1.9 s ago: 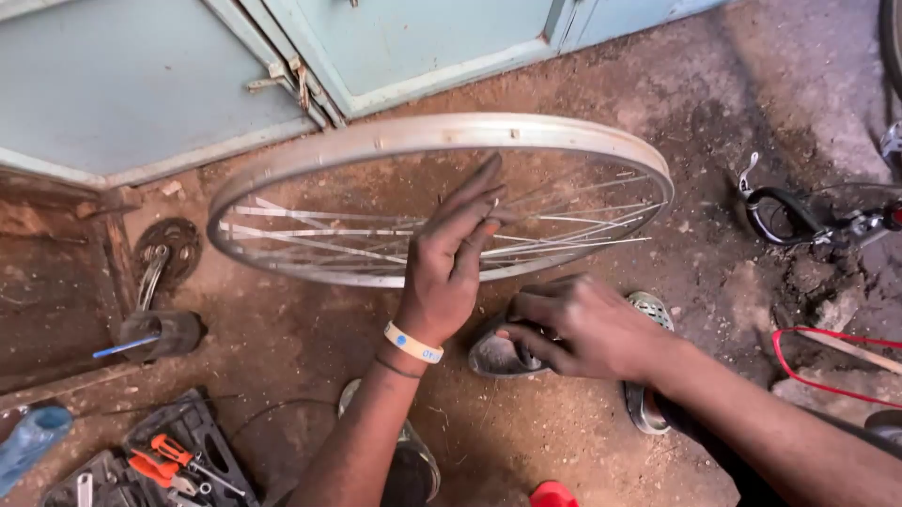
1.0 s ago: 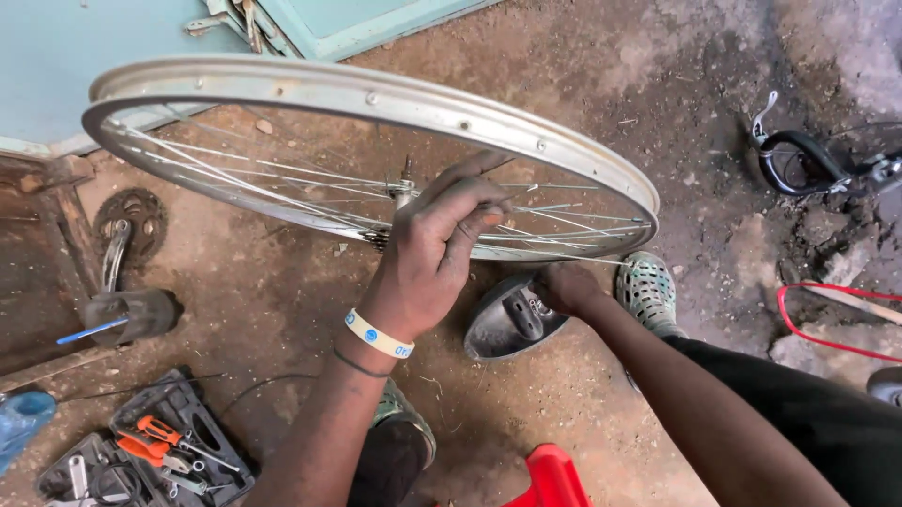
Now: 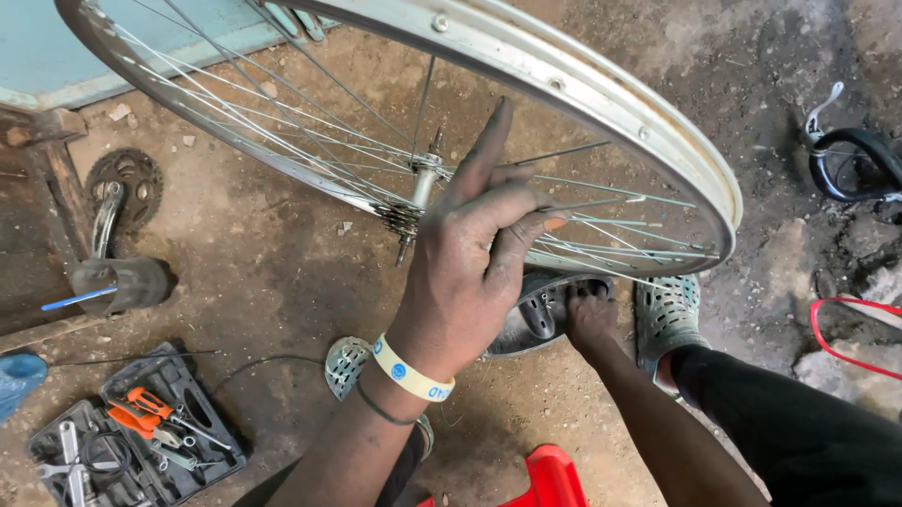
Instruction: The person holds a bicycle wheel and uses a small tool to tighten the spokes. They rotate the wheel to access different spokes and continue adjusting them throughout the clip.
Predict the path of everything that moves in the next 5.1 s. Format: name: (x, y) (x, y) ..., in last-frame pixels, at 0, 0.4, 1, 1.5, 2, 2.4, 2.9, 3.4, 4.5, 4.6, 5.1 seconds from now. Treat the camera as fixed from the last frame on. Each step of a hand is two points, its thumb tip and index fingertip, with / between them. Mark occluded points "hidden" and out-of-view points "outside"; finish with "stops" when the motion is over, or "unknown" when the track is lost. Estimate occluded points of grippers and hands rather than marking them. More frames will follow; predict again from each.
silver spoked bicycle wheel: (426, 176) (428, 176) (449, 174) (478, 185) (477, 214) (443, 254) (445, 342) (444, 308) (464, 307) (467, 304) (481, 284)
small metal spoke nipple: hidden hidden hidden hidden hidden (718, 370) hidden (649, 309) (634, 370) (610, 338) (611, 327)
left hand: (547, 214)/(555, 219) (549, 207)/(564, 212) (550, 225)/(577, 223) (570, 243)/(592, 237) (587, 249)/(598, 260) (598, 295)/(617, 278) (593, 309)/(608, 256) (590, 343)/(609, 315) (581, 294)/(610, 295) (586, 300)/(616, 283) (597, 295)/(610, 293)
right hand: (561, 316)/(573, 290) (555, 310)/(562, 312) (555, 313)/(557, 326) (549, 316)/(550, 319) (599, 343)/(585, 317) (691, 386)/(718, 383) unknown

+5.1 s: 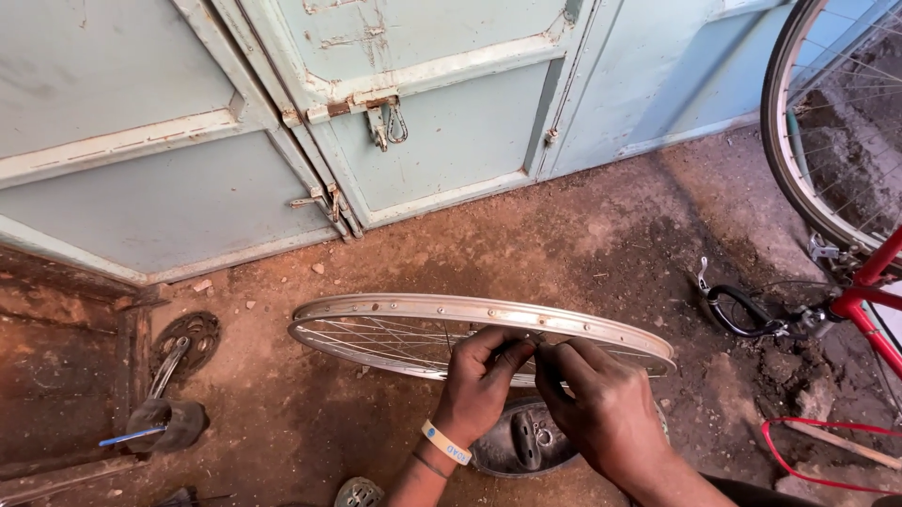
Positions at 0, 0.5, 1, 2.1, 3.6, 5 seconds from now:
small metal spoke nipple: (533, 345) (534, 343) hidden (557, 312) hidden hidden
left hand: (533, 345)/(540, 345) (528, 341)/(534, 340) (531, 345)/(539, 345) (533, 336)/(547, 341) (543, 338)/(560, 335) (547, 335)/(553, 322)
right hand: (544, 363)/(549, 371) (557, 368)/(539, 340) (542, 371)/(539, 351) (572, 324)/(561, 315) (567, 328)/(550, 330) (562, 323)/(537, 315)

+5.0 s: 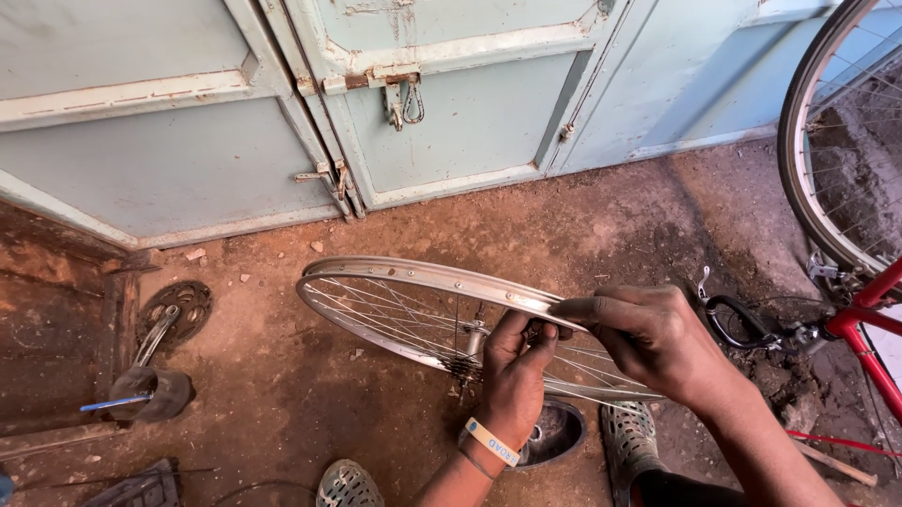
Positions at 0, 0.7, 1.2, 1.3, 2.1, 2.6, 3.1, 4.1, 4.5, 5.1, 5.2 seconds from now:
left hand: (557, 331)/(564, 318) (546, 324)/(550, 312) (554, 320)/(561, 312) (555, 317)/(563, 316) (553, 318)/(560, 312) (550, 315)/(555, 311) (551, 311)/(558, 311) (554, 307)/(556, 293) (552, 311)/(552, 312) (540, 301)/(546, 304) (537, 299)/(545, 305)
right hand: (579, 321)/(554, 310) (572, 313)/(548, 301) (576, 309)/(553, 299) (578, 308)/(555, 299) (573, 309)/(554, 295) (572, 307)/(551, 292) (579, 303)/(560, 290) (574, 305)/(555, 295) (574, 303)/(552, 298) (562, 301)/(548, 291) (559, 301)/(546, 290)

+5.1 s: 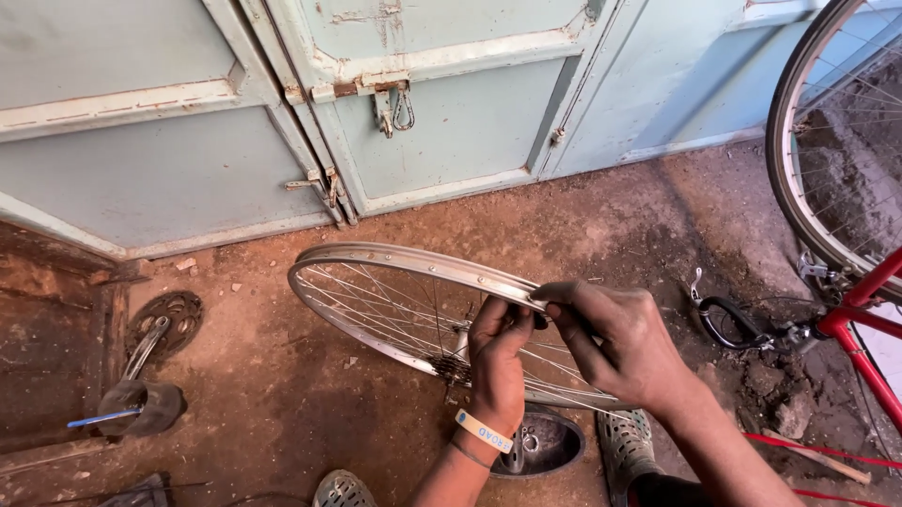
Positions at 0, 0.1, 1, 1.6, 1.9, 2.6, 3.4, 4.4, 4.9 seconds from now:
silver spoked bicycle wheel: (461, 331) (460, 330) (459, 327) (460, 328) (461, 326) (471, 325) (445, 325) (457, 351) (462, 378)
left hand: (532, 310)/(537, 312) (528, 308)/(537, 314) (522, 304)/(523, 285) (515, 305)/(529, 292) (516, 306)/(525, 283) (519, 309)/(527, 306) (478, 305)/(485, 303) (454, 336)/(469, 337) (444, 361)/(447, 376)
right hand: (553, 311)/(539, 301) (550, 311)/(537, 299) (540, 308)/(532, 296) (538, 312)/(526, 296) (542, 308)/(527, 292) (546, 306)/(539, 299) (543, 272)/(546, 282) (652, 253)/(641, 242) (605, 289)/(604, 290)

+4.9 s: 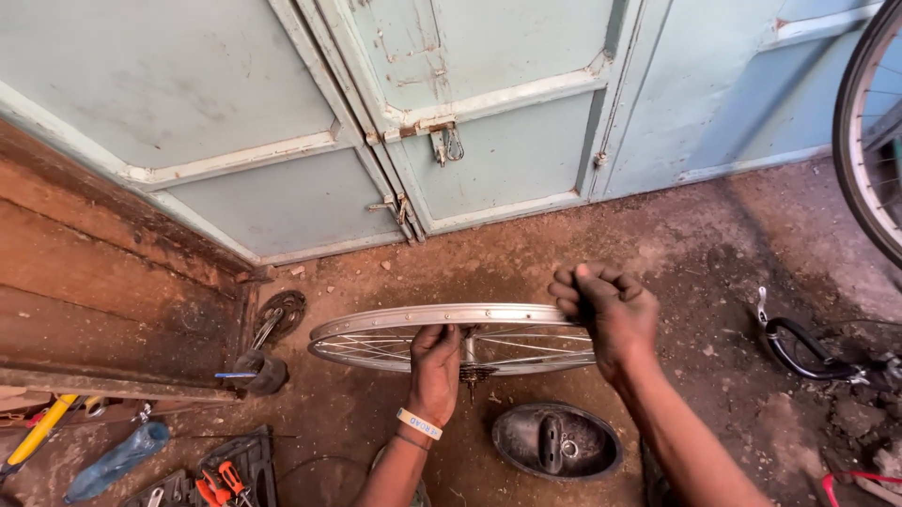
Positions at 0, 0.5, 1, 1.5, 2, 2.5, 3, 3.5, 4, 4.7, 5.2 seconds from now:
silver spoked bicycle wheel: (469, 342) (489, 352) (491, 324) (496, 307) (504, 300) (489, 298) (493, 298) (496, 299) (495, 300) (495, 298) (490, 289)
left hand: (457, 328)/(457, 338) (470, 336)/(473, 326) (522, 310)/(523, 298) (535, 295)/(534, 293) (519, 292)/(523, 299) (497, 289)/(496, 292) (508, 297)/(509, 297) (521, 306)/(504, 303) (520, 304)/(509, 278) (517, 301)/(502, 268) (508, 303)/(514, 290)
right hand: (579, 271)/(578, 272) (590, 298)/(582, 292) (555, 257)/(560, 269) (583, 235)/(587, 250) (585, 253)/(585, 258) (574, 248)/(580, 255) (572, 246)/(573, 254) (560, 246)/(564, 252) (558, 249)/(565, 252) (525, 260)/(535, 261) (525, 253)/(534, 254)

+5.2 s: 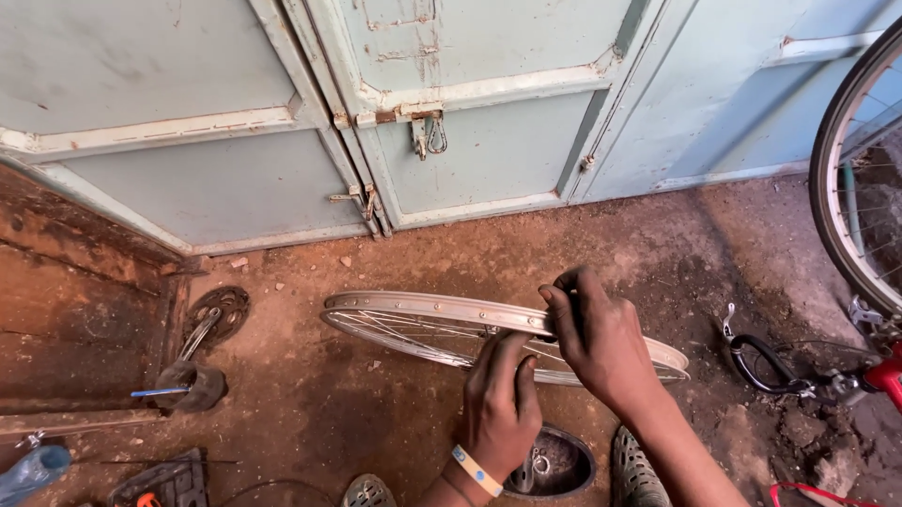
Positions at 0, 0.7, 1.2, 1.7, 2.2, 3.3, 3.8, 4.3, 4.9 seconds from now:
left hand: (524, 358)/(532, 342) (578, 350)/(587, 341) (580, 351)/(583, 338) (578, 346)/(583, 344) (579, 345)/(581, 348) (576, 342)/(574, 346) (572, 343)/(572, 349) stops
right hand: (546, 296)/(553, 296) (593, 294)/(588, 286) (595, 336)/(597, 335) (604, 340)/(592, 336) (604, 339)/(584, 334) stops

